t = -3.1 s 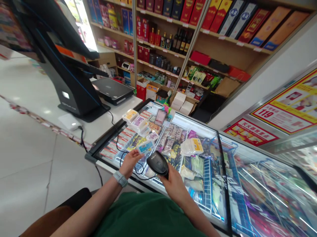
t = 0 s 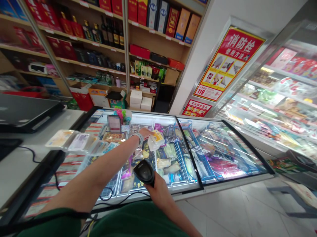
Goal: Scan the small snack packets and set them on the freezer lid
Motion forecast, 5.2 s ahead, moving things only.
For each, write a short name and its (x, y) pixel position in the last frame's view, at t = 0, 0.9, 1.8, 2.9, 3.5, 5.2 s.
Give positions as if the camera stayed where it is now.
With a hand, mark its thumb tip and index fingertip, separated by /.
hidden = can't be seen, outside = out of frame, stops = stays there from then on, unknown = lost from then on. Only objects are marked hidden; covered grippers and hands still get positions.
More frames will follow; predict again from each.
black handheld barcode scanner: (144, 172) (131, 176) (123, 182) (128, 180) (129, 178) (144, 175)
yellow snack packet: (156, 137) (105, 164) (99, 172) (106, 152) stops
left hand: (156, 132)/(152, 134) (104, 173)/(99, 175) (98, 182)/(92, 186) (107, 157)/(101, 161) (105, 156)/(102, 163) (146, 139)/(142, 138)
right hand: (148, 185)/(148, 178) (135, 187)/(135, 179) (128, 193)/(128, 185) (134, 191)/(132, 182) (134, 190)/(134, 181) (146, 188)/(146, 180)

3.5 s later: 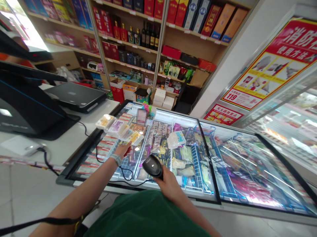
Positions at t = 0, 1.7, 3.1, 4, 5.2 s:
black handheld barcode scanner: (153, 167) (165, 168) (150, 165) (150, 167) (163, 168)
blue snack packet: (179, 138) (173, 137) (135, 151) (132, 141) (135, 137)
left hand: (133, 142)/(130, 148) (170, 135)/(165, 133) (133, 159)/(129, 160) (131, 150)/(127, 151) (163, 133)/(159, 134)
right hand: (156, 178)/(156, 170) (166, 180)/(167, 173) (153, 176)/(153, 166) (153, 178)/(154, 171) (165, 180)/(165, 172)

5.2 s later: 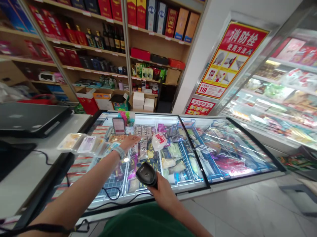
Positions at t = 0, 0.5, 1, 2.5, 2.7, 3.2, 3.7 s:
black handheld barcode scanner: (147, 175) (153, 177) (150, 177) (137, 179) stops
red snack packet: (160, 139) (160, 139) (156, 140) (119, 167) (120, 166) (119, 167) (110, 153)
right hand: (150, 187)/(150, 179) (156, 189)/(156, 183) (154, 190)/(153, 184) (141, 190)/(141, 181) stops

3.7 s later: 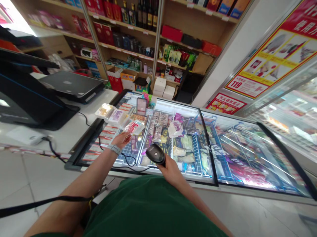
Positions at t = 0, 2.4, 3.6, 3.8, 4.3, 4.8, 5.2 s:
black handheld barcode scanner: (156, 155) (165, 157) (153, 153) stops
purple snack packet: (177, 126) hidden (135, 139) (136, 139) (136, 139) (132, 126) (133, 124)
right hand: (159, 165)/(160, 159) (167, 169)/(168, 163) (156, 163)/(156, 158) stops

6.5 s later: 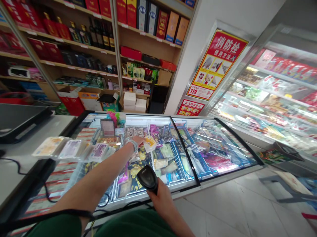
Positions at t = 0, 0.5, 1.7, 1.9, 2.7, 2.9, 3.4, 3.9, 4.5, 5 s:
black handheld barcode scanner: (148, 178) (136, 182) (123, 184) (123, 183) (123, 184) (123, 184) (125, 183) (125, 183) (139, 179) (152, 182)
yellow snack packet: (142, 145) (136, 148) (104, 171) (104, 171) (103, 171) (102, 169) (97, 152) stops
right hand: (150, 191)/(150, 184) (140, 194)/(140, 186) (128, 195)/(128, 186) (127, 195)/(127, 184) (128, 195)/(126, 184) (128, 195)/(127, 185) (130, 195)/(129, 186) (130, 195)/(130, 186) (142, 191)/(143, 184) (154, 195)/(155, 189)

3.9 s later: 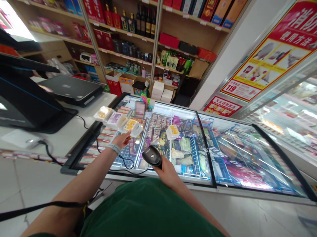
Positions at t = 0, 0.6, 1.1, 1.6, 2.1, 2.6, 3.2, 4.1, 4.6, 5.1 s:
black handheld barcode scanner: (152, 156) (163, 157) (174, 164) (170, 162) (159, 160) (151, 158) stops
yellow snack packet: (173, 130) (173, 130) (173, 130) (165, 136) (153, 143) (135, 143) (136, 143) (130, 136) (130, 125) (130, 124)
left hand: (132, 132)/(129, 135) (161, 132)/(157, 133) unknown
right hand: (155, 167)/(155, 160) (164, 168)/(166, 162) (174, 175)/(176, 171) (171, 173)/(172, 168) (161, 172)/(161, 165) (154, 169)/(154, 162) (155, 167)/(154, 160) (154, 167)/(154, 160) (155, 167)/(155, 160) (155, 167)/(157, 162)

